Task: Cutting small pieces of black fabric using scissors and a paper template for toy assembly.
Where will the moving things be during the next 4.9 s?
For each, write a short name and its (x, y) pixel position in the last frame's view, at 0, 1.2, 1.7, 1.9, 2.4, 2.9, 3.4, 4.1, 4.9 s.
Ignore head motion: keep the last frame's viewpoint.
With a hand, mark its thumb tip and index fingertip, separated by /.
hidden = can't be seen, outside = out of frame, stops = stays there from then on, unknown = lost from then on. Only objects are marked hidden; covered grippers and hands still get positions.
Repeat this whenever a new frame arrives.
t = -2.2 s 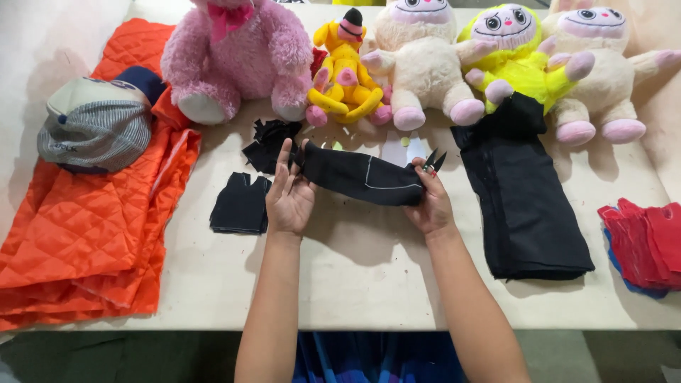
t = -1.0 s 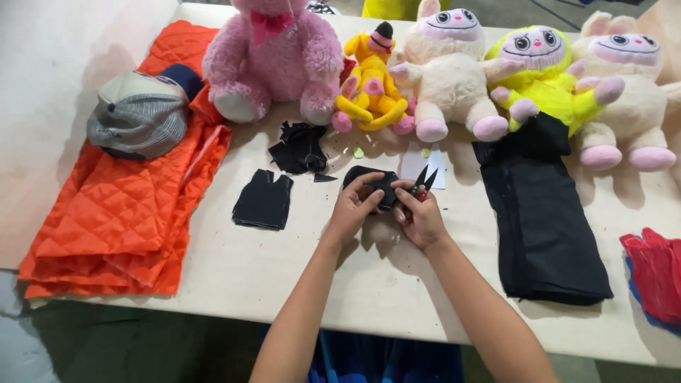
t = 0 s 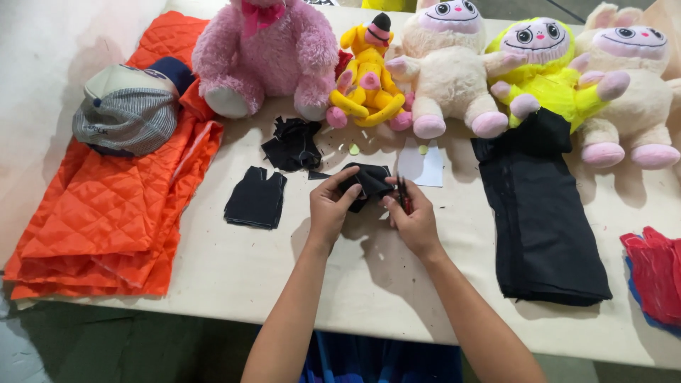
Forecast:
red-handled thread snips: (403, 196) (380, 203) (379, 200) (379, 199) (379, 199) (380, 199) (380, 199) hidden hidden
left hand: (359, 186)/(355, 168) (370, 196)/(362, 169) (368, 193)/(362, 169) (370, 194)/(364, 169) (370, 198)/(365, 171) (370, 198)/(362, 168) (370, 199)/(360, 166) (376, 205)/(367, 166) (380, 211)/(369, 168)
right hand: (389, 199)/(386, 182) (382, 198)/(368, 204) (382, 204)/(370, 197) (382, 203)/(373, 194) (381, 202)/(372, 194) (382, 203)/(373, 196) (385, 203)/(375, 199) stops

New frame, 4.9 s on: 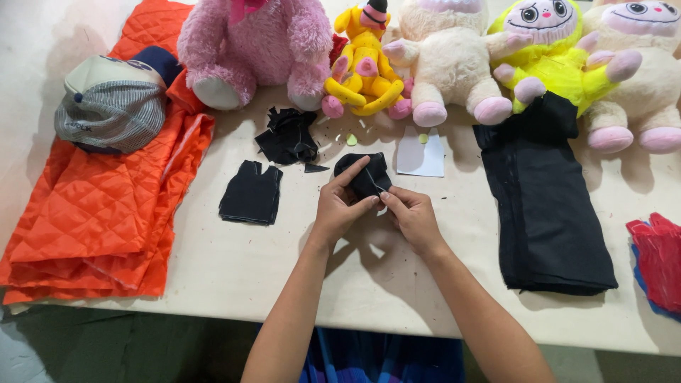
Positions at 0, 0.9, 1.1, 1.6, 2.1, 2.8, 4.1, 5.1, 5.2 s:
left hand: (380, 205)/(367, 160) (380, 204)/(365, 158) (368, 190)/(353, 151) (370, 195)/(362, 160) (363, 189)/(356, 153) (374, 195)/(367, 157) (380, 202)/(371, 159) (386, 212)/(378, 162) (385, 212)/(377, 163)
right hand: (386, 194)/(377, 195) (387, 195)/(378, 197) (384, 194)/(374, 185) (386, 193)/(375, 183) (388, 192)/(375, 188) (390, 194)/(382, 186) stops

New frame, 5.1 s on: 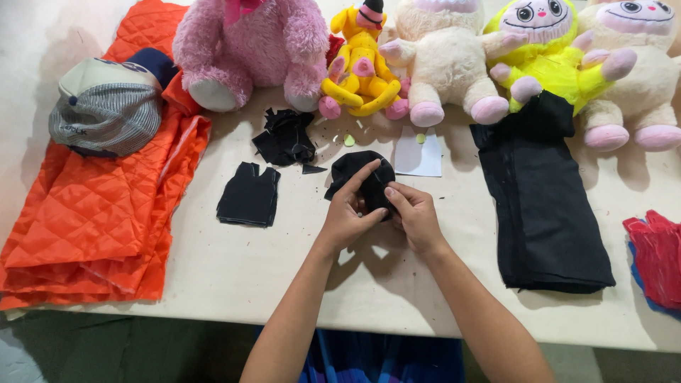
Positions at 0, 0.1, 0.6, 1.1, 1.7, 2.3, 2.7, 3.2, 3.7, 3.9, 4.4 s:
red-handled thread snips: hidden hidden hidden (385, 186) (415, 184) hidden hidden hidden hidden hidden hidden
left hand: (383, 212)/(375, 163) (383, 213)/(375, 163) (386, 216)/(378, 163) (350, 172)/(361, 159) (356, 181)/(362, 167) (363, 185)/(359, 159) (372, 193)/(368, 162) (372, 195)/(366, 163) (375, 197)/(369, 163) stops
right hand: (389, 191)/(382, 184) (389, 191)/(382, 185) (387, 188)/(381, 184) (388, 190)/(384, 183) (404, 184)/(399, 177) (378, 201)/(372, 191) (388, 191)/(372, 190) (385, 194)/(376, 189) (387, 192)/(379, 187) stops

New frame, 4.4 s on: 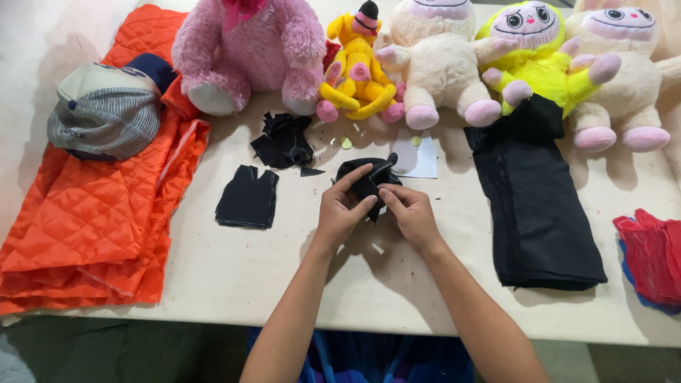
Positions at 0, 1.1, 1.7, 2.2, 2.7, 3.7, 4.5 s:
black fabric piece with chalk outline: (368, 182) (367, 180) (378, 188) (369, 186) (365, 207) (370, 205) (378, 216)
red-handled thread snips: hidden hidden (406, 181) (410, 184) (413, 190) (419, 186) (428, 181)
left hand: (375, 200)/(368, 167) (371, 197)/(361, 159) (386, 218)/(377, 164) (324, 174)/(347, 157) (352, 179)/(363, 165) (351, 177)/(340, 162) (376, 194)/(386, 202)
right hand: (387, 192)/(378, 187) (386, 190)/(378, 187) (395, 182)/(394, 193) (386, 194)/(391, 192) (390, 197)/(387, 187) (391, 196)/(400, 193) (400, 188)/(398, 174)

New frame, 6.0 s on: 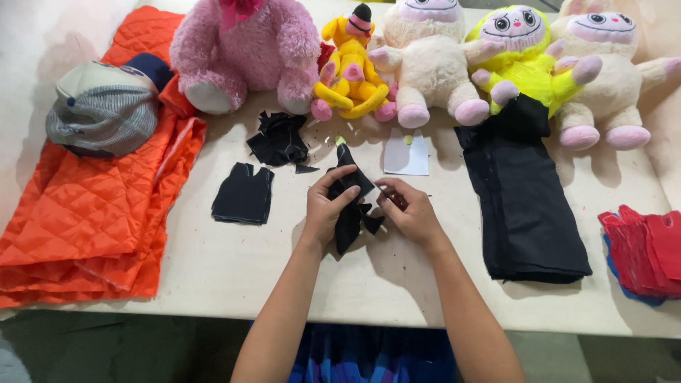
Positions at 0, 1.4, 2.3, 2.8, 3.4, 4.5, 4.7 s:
black fabric piece with chalk outline: (352, 200) (355, 192) (358, 186) stops
red-handled thread snips: (389, 195) (378, 194) stops
left hand: (362, 188)/(354, 166) (371, 199)/(353, 151) (368, 191)/(355, 147) (366, 193)/(351, 148) stops
right hand: (381, 200)/(375, 185) (383, 188)/(376, 200) (379, 181)/(373, 188) (379, 185)/(371, 191) (381, 188)/(372, 197) stops

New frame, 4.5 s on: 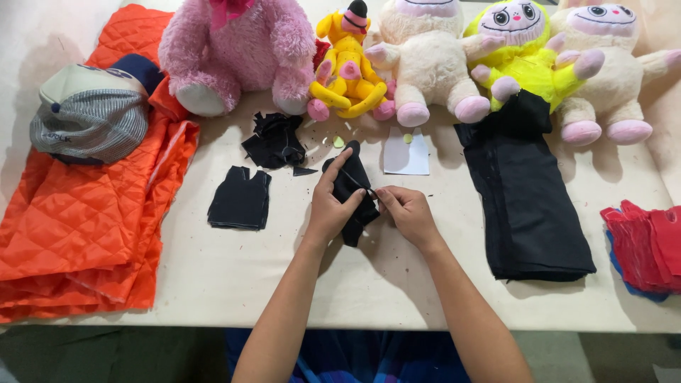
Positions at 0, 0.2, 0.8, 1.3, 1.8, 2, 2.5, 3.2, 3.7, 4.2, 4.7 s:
left hand: (363, 192)/(348, 147) (365, 192)/(348, 147) (368, 196)/(341, 144) (370, 198)/(338, 143) (371, 199)/(337, 142) (373, 201)/(340, 143) (374, 202)/(342, 145) (376, 205)/(346, 146) (377, 204)/(345, 144) (380, 207)/(349, 147) (384, 210)/(354, 149)

